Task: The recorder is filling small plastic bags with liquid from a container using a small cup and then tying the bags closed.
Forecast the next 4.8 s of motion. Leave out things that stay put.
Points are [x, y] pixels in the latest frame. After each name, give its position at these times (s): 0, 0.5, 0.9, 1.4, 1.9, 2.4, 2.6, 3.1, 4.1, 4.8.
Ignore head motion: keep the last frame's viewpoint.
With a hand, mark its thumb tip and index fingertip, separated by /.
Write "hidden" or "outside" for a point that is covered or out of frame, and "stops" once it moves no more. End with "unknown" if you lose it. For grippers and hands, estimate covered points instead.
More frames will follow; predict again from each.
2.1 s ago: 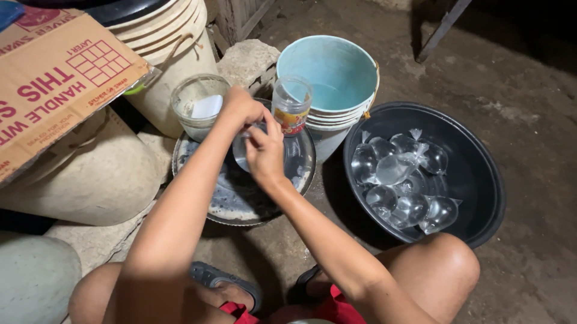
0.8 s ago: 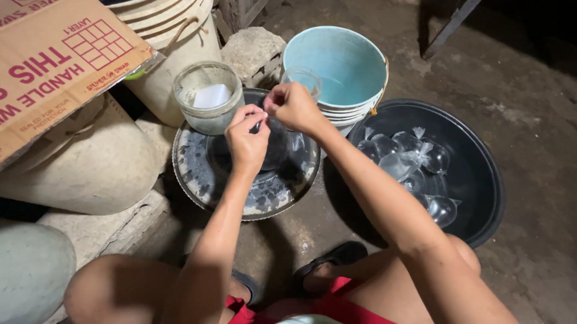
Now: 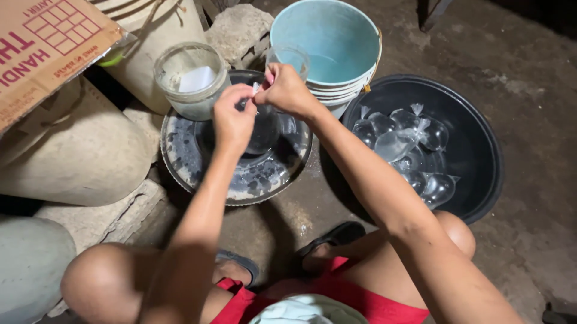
left hand: [251, 99]/[251, 92] [250, 97]/[248, 91] [250, 94]/[241, 84] [250, 99]/[245, 99] [251, 102]/[252, 105] [249, 101]/[247, 107] [249, 102]/[246, 106] [249, 106]/[247, 110] [255, 107]/[247, 108] [252, 97]/[251, 92]
right hand: [256, 98]/[273, 84] [254, 97]/[274, 85] [257, 97]/[273, 85] [257, 102]/[273, 88] [252, 105]/[250, 103] [252, 106]/[255, 105] [253, 102]/[256, 100] [257, 110]/[250, 101] [250, 87]/[253, 93] [247, 79]/[239, 83]

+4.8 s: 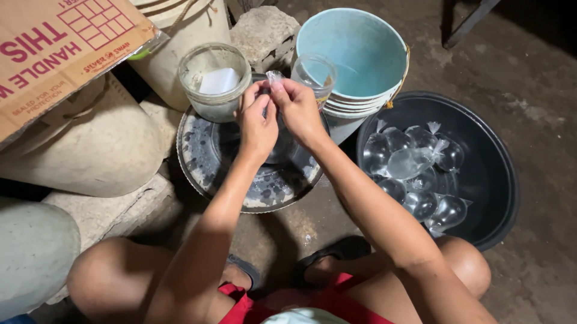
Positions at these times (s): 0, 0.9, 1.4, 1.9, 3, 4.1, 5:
clear plastic water bag: [282, 140] [280, 138] [284, 134] [274, 113] [382, 136] [406, 112] [406, 112]
small clear cup with red and yellow label: [314, 81] [314, 81] [314, 81] [314, 81] [314, 81] [314, 81] [327, 73]
left hand: [273, 101]/[273, 96] [272, 94]/[273, 89] [276, 108]/[274, 102] [286, 132]/[261, 95] [388, 144]/[373, 122] [372, 109]/[373, 106] [310, 68]/[313, 63]
right hand: [272, 83]/[263, 86] [271, 78]/[263, 80] [274, 63]/[267, 77] [274, 62]/[268, 79] [393, 107]/[390, 112] [396, 76]/[396, 72] [323, 63]/[328, 32]

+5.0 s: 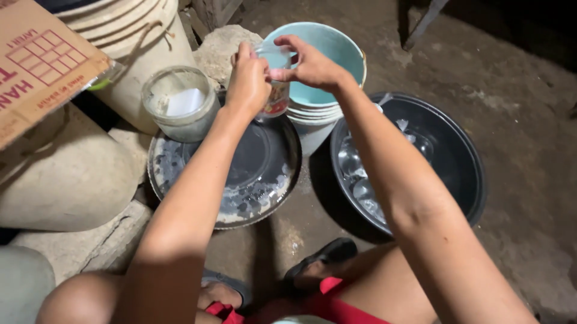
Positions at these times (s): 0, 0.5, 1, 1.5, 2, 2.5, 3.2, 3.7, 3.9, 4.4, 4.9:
small clear cup with red and yellow label: [273, 81] [304, 68] [306, 97] [314, 91] [296, 99] [282, 56] [245, 75] [248, 95] [250, 97] [246, 102] [246, 102]
wide translucent jar of plastic bags: [180, 103] [180, 103] [180, 103] [180, 103] [180, 103] [180, 103] [180, 103] [180, 103] [180, 103] [183, 111] [171, 118]
left hand: [263, 77]/[265, 73] [284, 80]/[259, 47] [280, 72]/[261, 50] [280, 70]/[264, 48] [280, 68]/[263, 47] [276, 50]/[267, 35] [235, 40]/[229, 46] [180, 96]/[167, 87] [164, 106]/[142, 97] [158, 99]/[149, 83] [160, 102]/[147, 85]
right hand: [273, 72]/[275, 42] [301, 67]/[311, 61] [304, 102]/[303, 92] [303, 106]/[300, 103] [297, 106]/[293, 100] [289, 59]/[294, 55] [255, 73]/[267, 65] [263, 90]/[272, 87] [269, 94]/[276, 86] [210, 96]/[204, 76] [197, 93]/[201, 86]

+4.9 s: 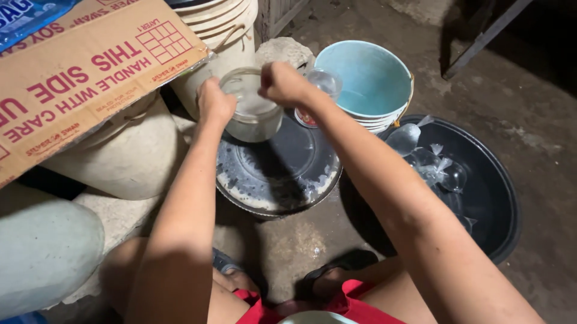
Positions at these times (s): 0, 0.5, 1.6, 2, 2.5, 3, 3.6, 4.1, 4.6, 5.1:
clear plastic water bag: hidden [270, 56] [276, 99] [284, 97] [279, 102] [277, 107] [297, 95] [296, 113] [295, 117] [296, 119]
small clear cup with red and yellow label: [318, 96] [318, 96] [318, 96] [318, 96] [318, 96] [317, 98] [342, 79] [348, 80] stops
wide translucent jar of plastic bags: [252, 105] [240, 96] stops
left hand: [229, 94]/[220, 80] [229, 90]/[213, 81] [307, 66]/[290, 49] [292, 67]/[295, 67] [274, 64]/[276, 68] [271, 77]/[276, 74] [287, 87]/[292, 81] [302, 88]/[306, 84] [301, 91]/[305, 86] [306, 92]/[309, 85]
right hand: [261, 91]/[266, 86] [285, 42]/[300, 37] [310, 68]/[319, 69] [312, 69]/[325, 68] [337, 55]/[343, 54] [295, 107]/[334, 83] [318, 99]/[351, 57] [334, 107]/[359, 59] [338, 112]/[358, 60] [341, 110]/[358, 58]

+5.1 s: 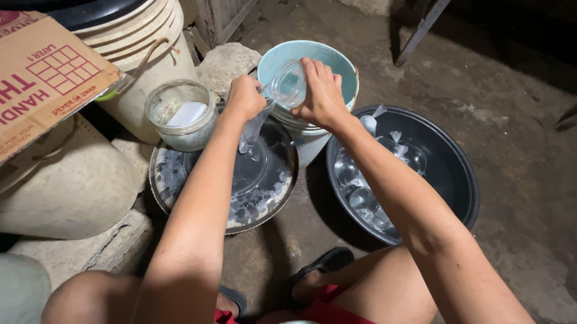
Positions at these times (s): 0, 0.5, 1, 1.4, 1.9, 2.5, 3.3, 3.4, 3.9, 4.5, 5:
clear plastic water bag: [253, 126] [256, 124] [256, 125] [258, 125] [260, 122] [264, 123] [270, 120] [271, 118] [273, 113] [267, 99] [247, 95]
small clear cup with red and yellow label: [291, 85] [292, 84] [294, 83] [296, 81] [300, 79] [308, 76] [315, 70] [315, 70] [320, 64] [320, 48] [289, 32]
left hand: [259, 98]/[262, 90] [262, 97]/[264, 88] [264, 97]/[265, 87] [266, 98]/[264, 84] [269, 97]/[267, 84] [275, 98]/[269, 82] [280, 95]/[275, 79] [280, 94]/[276, 77] [281, 91]/[277, 74] [282, 72]/[277, 55] [260, 58]/[256, 46]
right hand: [295, 112]/[302, 59] [297, 113]/[302, 59] [300, 107]/[301, 57] [302, 104]/[302, 55] [310, 99]/[303, 53] [315, 95]/[305, 50] [321, 85]/[304, 44] [321, 83]/[304, 43] [322, 79]/[302, 37] [320, 63]/[302, 13] [298, 65]/outside

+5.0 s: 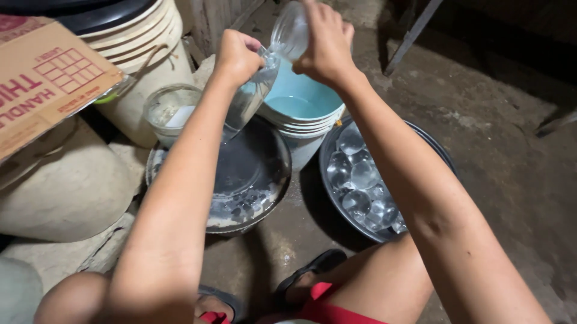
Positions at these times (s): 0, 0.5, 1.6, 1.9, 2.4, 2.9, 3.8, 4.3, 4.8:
clear plastic water bag: [250, 97] [246, 114] [236, 116] [234, 121] [235, 127] [237, 132] [254, 156] [243, 147] [246, 161]
small clear cup with red and yellow label: [296, 34] [270, 110] [254, 104] stops
left hand: [262, 63]/[259, 51] [247, 62]/[244, 51] [240, 76]/[237, 72] [243, 75]/[237, 76] [245, 82]/[242, 77] [222, 121]/[236, 87] [272, 132]/[261, 114] [242, 138]/[230, 106] [239, 155]/[238, 152]
right hand: [299, 69]/outside [261, 113]/[282, 84] [248, 73]/[250, 72] [239, 71]/[240, 48] [238, 112]/[222, 99] [235, 76]/[244, 87] [209, 80]/[211, 91] [217, 83]/[221, 104] [218, 116]/[227, 132]

